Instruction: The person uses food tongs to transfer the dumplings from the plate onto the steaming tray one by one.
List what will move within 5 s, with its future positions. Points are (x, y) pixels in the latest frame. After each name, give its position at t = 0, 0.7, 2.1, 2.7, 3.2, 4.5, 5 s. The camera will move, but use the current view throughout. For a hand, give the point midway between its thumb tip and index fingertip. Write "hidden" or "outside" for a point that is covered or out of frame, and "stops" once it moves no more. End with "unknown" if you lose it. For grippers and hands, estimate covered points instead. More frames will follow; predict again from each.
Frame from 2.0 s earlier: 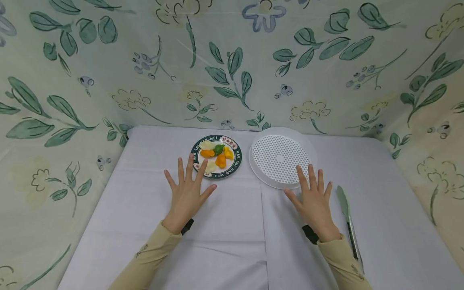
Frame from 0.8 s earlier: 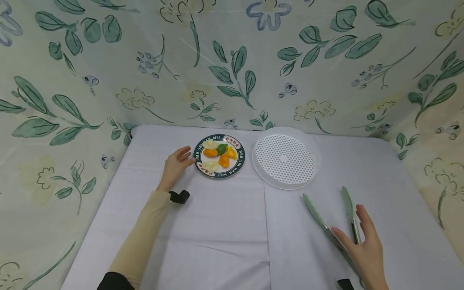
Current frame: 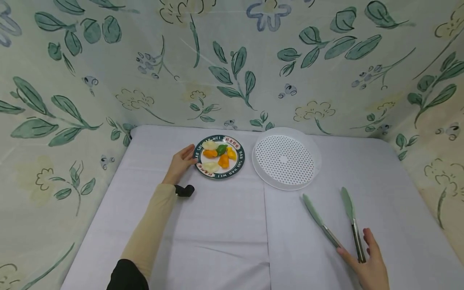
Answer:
green-tipped metal tongs: (341, 230) (344, 227) (292, 178) (252, 176) (234, 175) (229, 172) (231, 172)
right hand: (359, 238) (356, 239) (304, 195) (266, 188) (249, 185) (245, 180) (249, 180)

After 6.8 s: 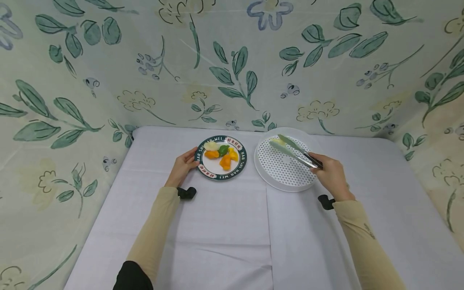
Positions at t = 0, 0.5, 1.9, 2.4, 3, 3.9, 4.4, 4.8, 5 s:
green-tipped metal tongs: (297, 154) (296, 155) (255, 168) (247, 175) (245, 174) (241, 173) (242, 174) (253, 168) (260, 166)
orange dumpling: (225, 163) (225, 163) (225, 163) (225, 163) (225, 163) (226, 166) (225, 166) (231, 160) (239, 157)
right hand: (316, 161) (315, 163) (272, 178) (262, 183) (260, 183) (257, 182) (258, 181) (270, 176) (278, 174)

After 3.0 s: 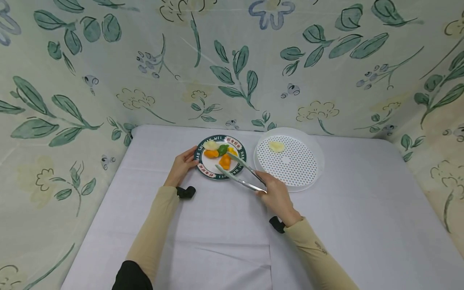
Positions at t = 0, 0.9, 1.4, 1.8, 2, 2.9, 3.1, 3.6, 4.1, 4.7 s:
green-tipped metal tongs: (245, 174) (241, 173) (242, 173) (252, 168) (260, 166) (293, 161) (291, 160) (289, 161) (286, 159) (259, 164)
orange dumpling: (225, 162) (226, 165) (225, 165) (232, 160) (239, 157) (274, 151) (273, 152) (270, 156) stops
right hand: (260, 183) (257, 182) (257, 181) (269, 176) (278, 174) (311, 170) (309, 170) (307, 171) (302, 168) (277, 172)

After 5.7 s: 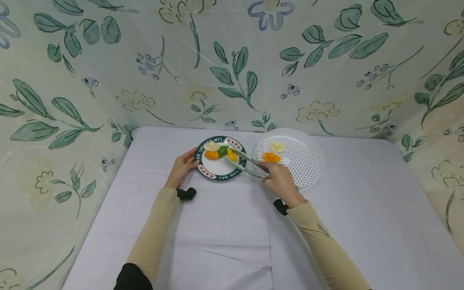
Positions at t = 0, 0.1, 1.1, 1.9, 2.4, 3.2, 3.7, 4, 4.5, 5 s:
green-tipped metal tongs: (249, 163) (249, 163) (255, 165) (294, 161) (311, 160) (277, 160) (245, 163) (235, 164) (228, 161) (226, 162)
yellow dumpling: (232, 155) (232, 155) (232, 156) (270, 148) (283, 153) stops
right hand: (264, 172) (265, 172) (275, 173) (311, 169) (329, 169) (294, 168) (262, 171) (251, 171) (244, 168) (242, 169)

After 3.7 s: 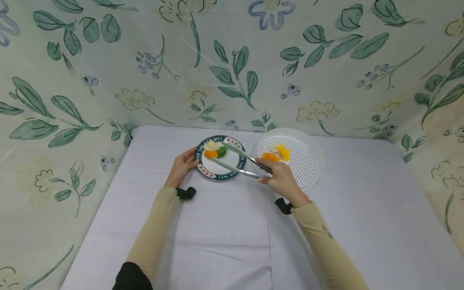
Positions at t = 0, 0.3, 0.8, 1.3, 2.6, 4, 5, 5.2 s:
green-tipped metal tongs: (245, 163) (235, 163) (228, 161) (225, 162) (247, 161) (305, 172) (280, 164) (268, 163)
orange dumpling: (211, 155) (211, 155) (211, 155) (211, 154) (225, 150) (304, 163) stops
right hand: (261, 170) (251, 171) (243, 167) (241, 168) (268, 171) (321, 183) (296, 173) (284, 171)

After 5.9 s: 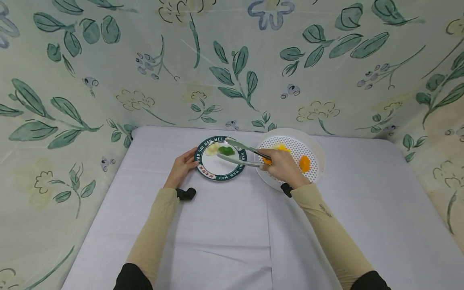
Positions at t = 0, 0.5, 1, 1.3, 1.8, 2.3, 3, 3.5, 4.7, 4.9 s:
green-tipped metal tongs: (246, 155) (245, 154) (244, 157) (245, 157) (250, 157) (262, 158) (294, 161) (308, 168) (283, 160) (274, 156)
green dumpling: (226, 151) (226, 151) (225, 152) (224, 152) (227, 151) (236, 150) (269, 150) (283, 157) (280, 167) (280, 167)
right hand: (263, 160) (259, 158) (259, 159) (260, 160) (268, 162) (279, 163) (313, 169) (328, 177) (301, 168) (292, 165)

